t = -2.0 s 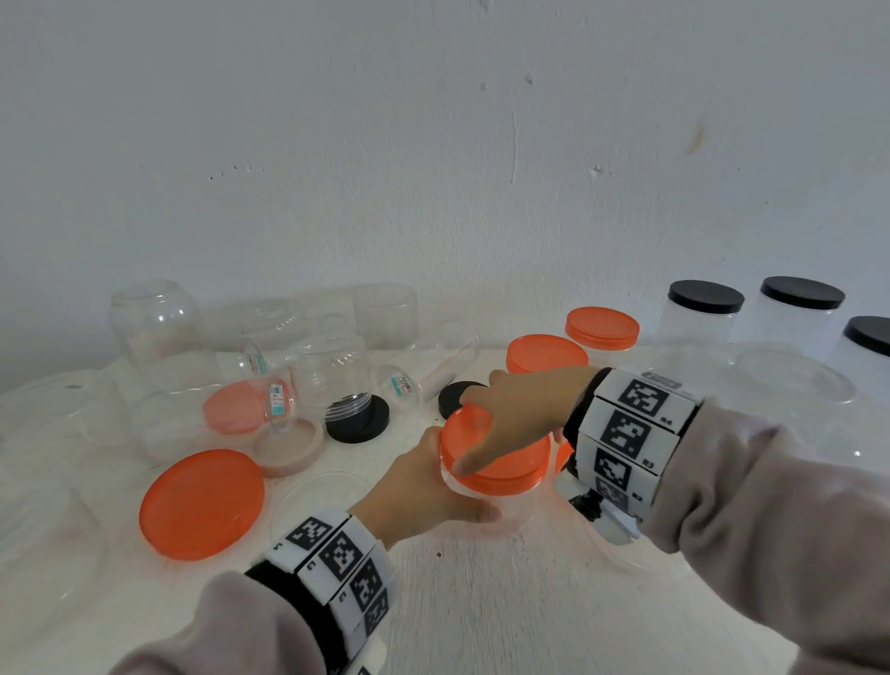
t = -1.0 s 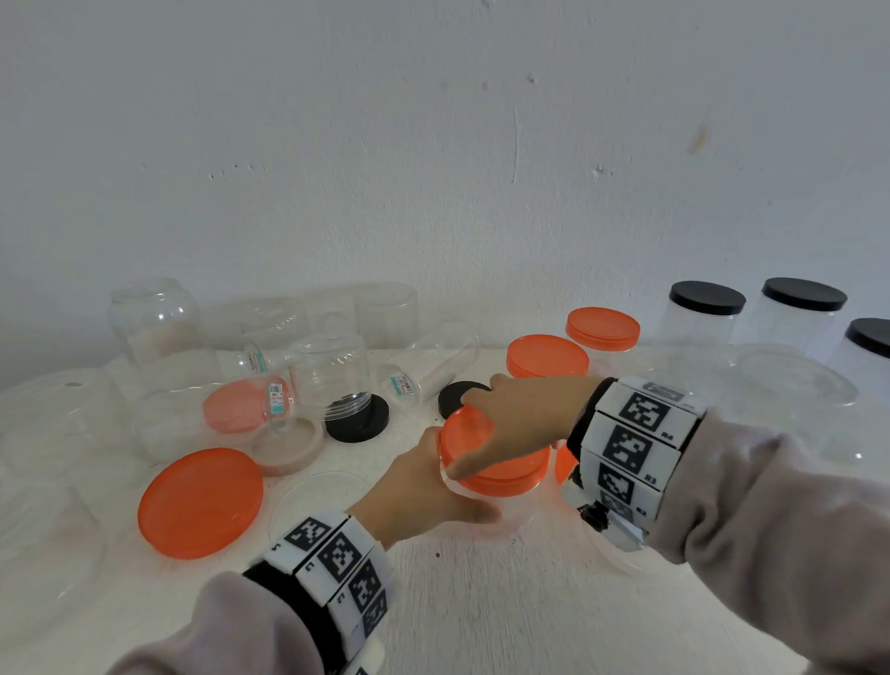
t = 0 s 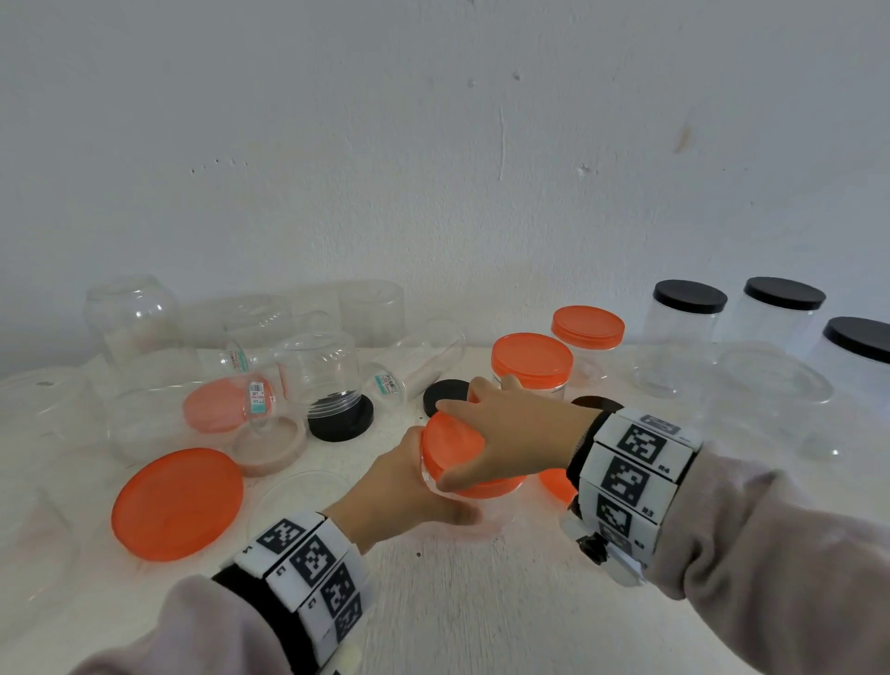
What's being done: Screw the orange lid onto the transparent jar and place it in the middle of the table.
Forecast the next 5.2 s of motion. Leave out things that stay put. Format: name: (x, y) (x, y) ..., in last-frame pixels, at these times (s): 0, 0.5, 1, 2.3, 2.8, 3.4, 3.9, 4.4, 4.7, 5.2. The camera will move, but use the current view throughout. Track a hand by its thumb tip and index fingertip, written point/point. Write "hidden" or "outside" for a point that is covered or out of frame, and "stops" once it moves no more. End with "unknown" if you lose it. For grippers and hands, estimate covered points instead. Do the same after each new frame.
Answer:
orange screw lid: (471, 454) (470, 455) (476, 449) (512, 283) (507, 304) (496, 309) stops
short transparent jar: (476, 507) (479, 509) (481, 496) (514, 311) (508, 328) (491, 336) stops
orange screw lid: (558, 484) (558, 484) (558, 484) (611, 421) (615, 419) (608, 429) (603, 443) (578, 405) (579, 368) (591, 347)
short transparent jar: (320, 372) (320, 372) (320, 372) hidden hidden (324, 360) (321, 359) (341, 355) (381, 368) (450, 421)
left hand: (481, 515)/(445, 428) (483, 518)/(445, 427) (487, 518)/(448, 423) (524, 322)/(494, 295) (501, 334)/(468, 302) (362, 334)/(322, 301) (362, 356)/(320, 324) (370, 341)/(322, 281) (392, 383)/(341, 326) (476, 465)/(416, 390)
right hand: (435, 484)/(434, 408) (433, 482)/(441, 403) (475, 494)/(456, 387) (574, 488)/(546, 439) (570, 493)/(546, 441) (570, 500)/(547, 436) (571, 513)/(544, 440) (534, 477)/(509, 392) (518, 433)/(508, 347) (516, 398)/(523, 317)

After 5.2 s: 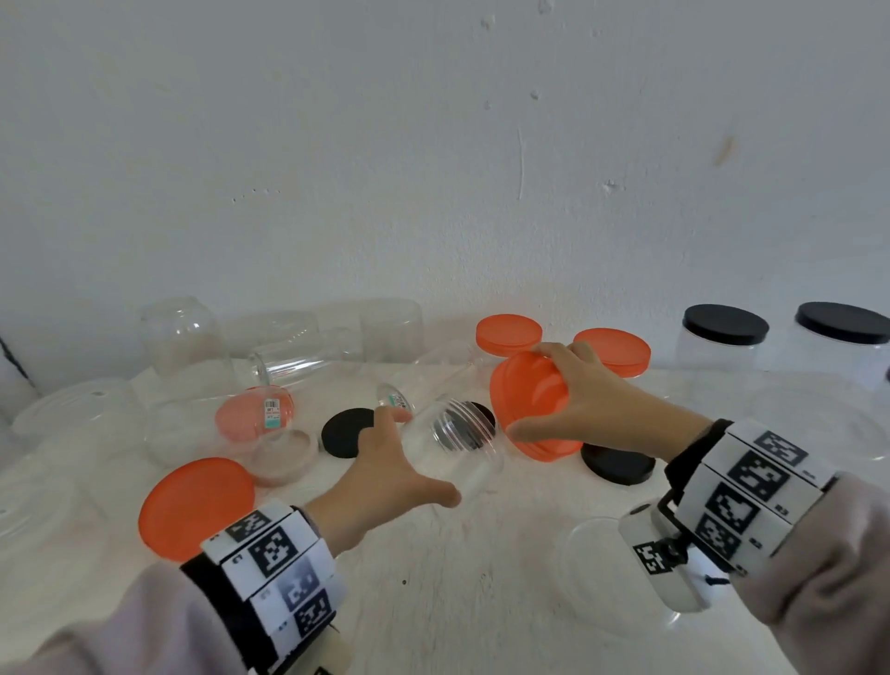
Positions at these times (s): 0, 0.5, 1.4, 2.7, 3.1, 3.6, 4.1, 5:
orange screw lid: (537, 405) (527, 404) (478, 445) (475, 456) stops
short transparent jar: (448, 448) (467, 475) (473, 500) (476, 506) stops
left hand: (462, 499)/(413, 416) (481, 530)/(451, 433) (484, 523)/(480, 437) (482, 520)/(452, 437) (481, 520)/(450, 437) (481, 519)/(450, 436) (480, 520)/(454, 438) (483, 521)/(447, 436)
right hand: (504, 434)/(525, 346) (497, 436)/(515, 343) (460, 488)/(429, 407) (440, 498)/(437, 417) (433, 493)/(438, 418) (447, 501)/(431, 421) (450, 495)/(428, 421) (448, 492)/(425, 417)

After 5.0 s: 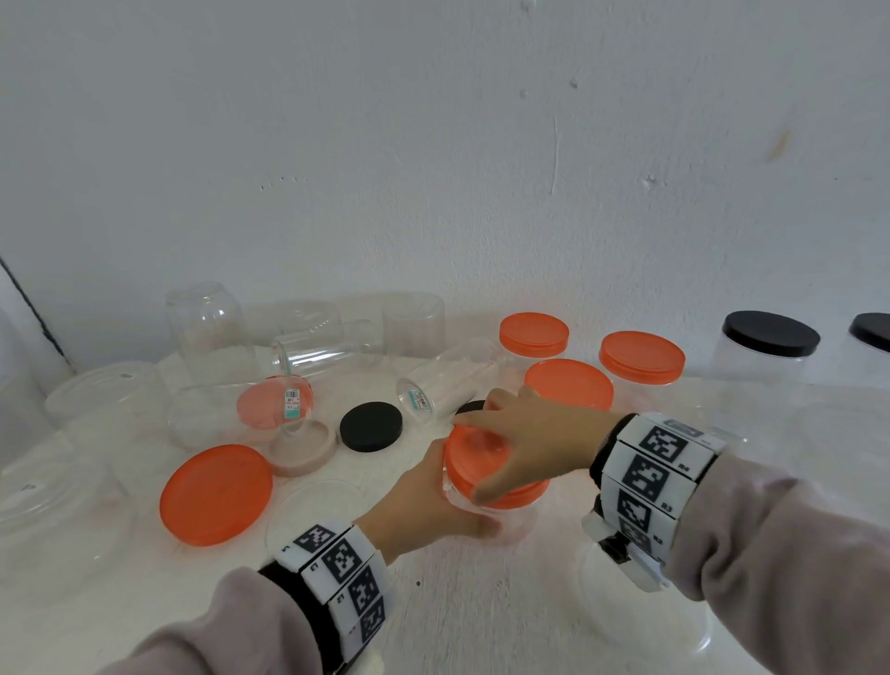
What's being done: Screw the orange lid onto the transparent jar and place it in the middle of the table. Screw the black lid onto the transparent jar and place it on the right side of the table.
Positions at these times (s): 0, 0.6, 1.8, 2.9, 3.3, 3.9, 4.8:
orange screw lid: (495, 465) (493, 461) (511, 449) (428, 375) (413, 350) (417, 348) (388, 361)
short transparent jar: (495, 515) (502, 510) (533, 502) (417, 413) (402, 384) (401, 381) (359, 401)
tall transparent jar: (446, 381) (446, 381) (473, 369) (368, 317) (331, 353) (327, 375) (367, 411)
left hand: (502, 527)/(467, 436) (504, 526)/(467, 437) (449, 393)/(457, 362) (374, 319)/(345, 347) (336, 353)/(323, 362) (356, 389)/(340, 401) (399, 437)/(381, 414)
right hand: (467, 495)/(446, 416) (451, 483)/(462, 407) (454, 492)/(464, 409) (405, 406)/(432, 338) (400, 379)/(436, 320) (428, 392)/(486, 326) (453, 407)/(456, 383)

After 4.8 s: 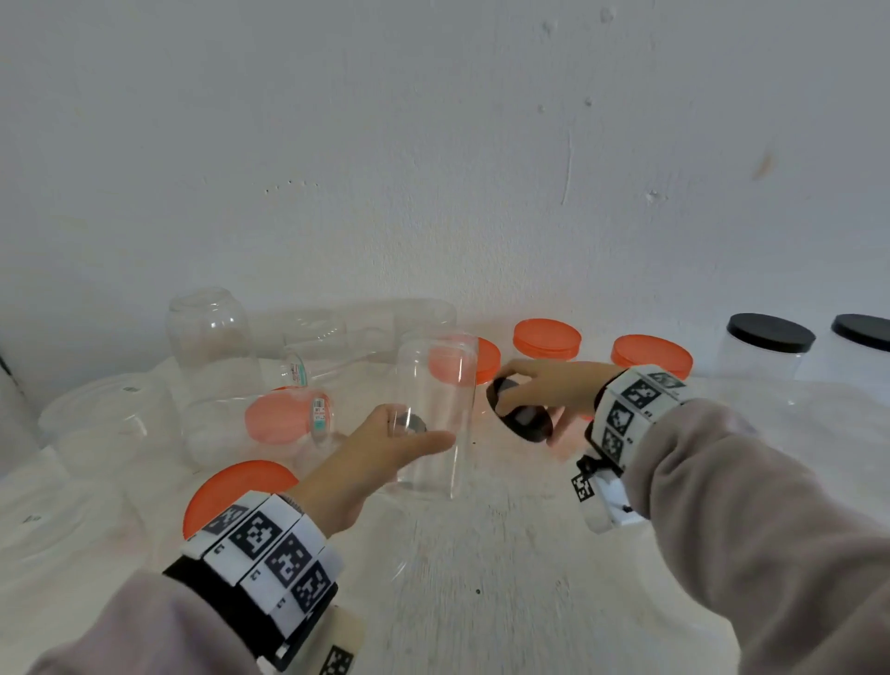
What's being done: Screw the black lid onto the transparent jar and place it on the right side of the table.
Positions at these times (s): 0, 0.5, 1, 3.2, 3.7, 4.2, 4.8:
tall transparent jar: (432, 415) (501, 449) (500, 467) stops
black screw lid: (520, 409) (558, 363) (526, 391) (507, 401) (507, 390) (506, 400) (509, 402)
left hand: (460, 440)/(423, 421) (513, 507)/(475, 426) (531, 472)/(489, 389) (525, 463)/(486, 389) stops
right hand: (496, 410)/(491, 387) (539, 374)/(523, 337) (508, 428)/(470, 368) (484, 434)/(453, 378) (512, 444)/(452, 392) (483, 450)/(447, 390) (459, 428)/(472, 383)

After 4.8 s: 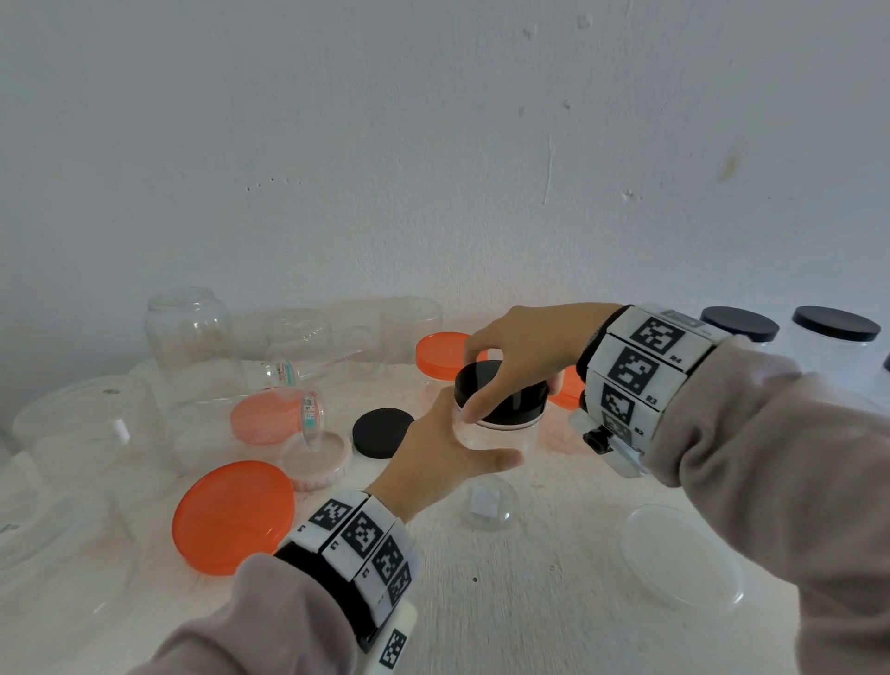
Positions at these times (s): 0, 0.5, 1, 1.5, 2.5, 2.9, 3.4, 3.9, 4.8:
right hand: (455, 418)/(464, 376) (466, 422)/(463, 373) (481, 431)/(454, 374) (481, 433)/(446, 382) (489, 434)/(454, 374) (467, 420)/(478, 371) (464, 419)/(476, 374) (464, 423)/(470, 377) (472, 424)/(463, 378)

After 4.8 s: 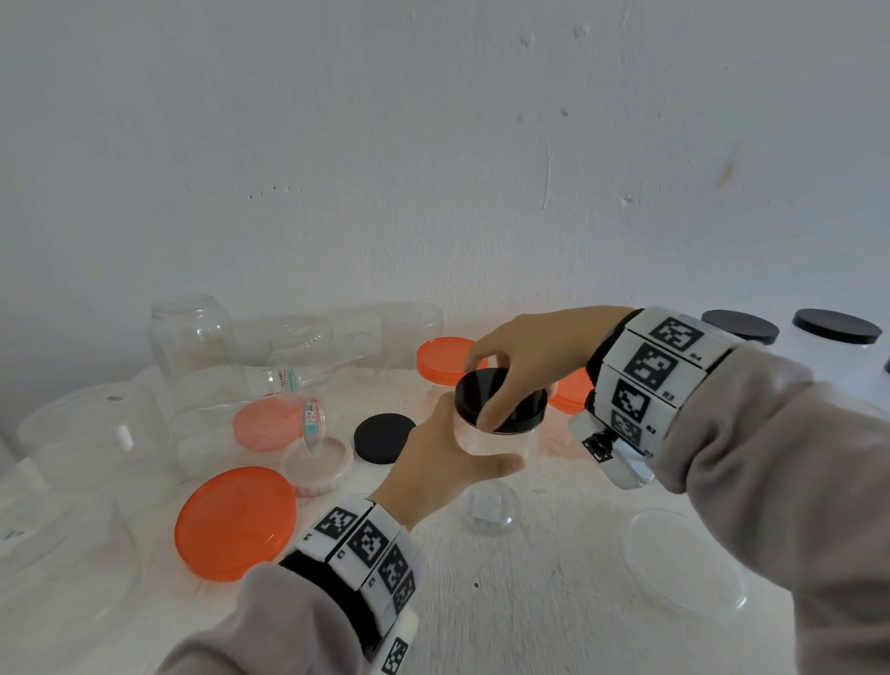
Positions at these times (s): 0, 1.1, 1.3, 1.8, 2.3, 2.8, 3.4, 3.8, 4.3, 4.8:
tall transparent jar: (495, 465) (496, 466) (495, 466) (496, 466) (495, 467) (493, 467) (490, 464) (608, 399) (732, 395) (731, 408)
black screw lid: (501, 399) (500, 401) (500, 401) (501, 400) (500, 400) (497, 402) (489, 398) (654, 336) (749, 341) (732, 354)
left hand: (521, 456)/(478, 389) (524, 455)/(480, 389) (524, 456)/(482, 390) (523, 457)/(479, 389) (523, 457)/(479, 388) (523, 457)/(480, 389) (490, 470)/(452, 405) (336, 483)/(321, 452) (324, 516)/(308, 476) (475, 519)/(448, 470)
right hand: (472, 430)/(464, 383) (473, 431)/(453, 380) (449, 414)/(482, 387) (453, 417)/(472, 380) (471, 433)/(454, 381) (465, 426)/(495, 408) (467, 418)/(475, 373) (622, 350)/(636, 319) (719, 359)/(752, 319) (708, 367)/(732, 343)

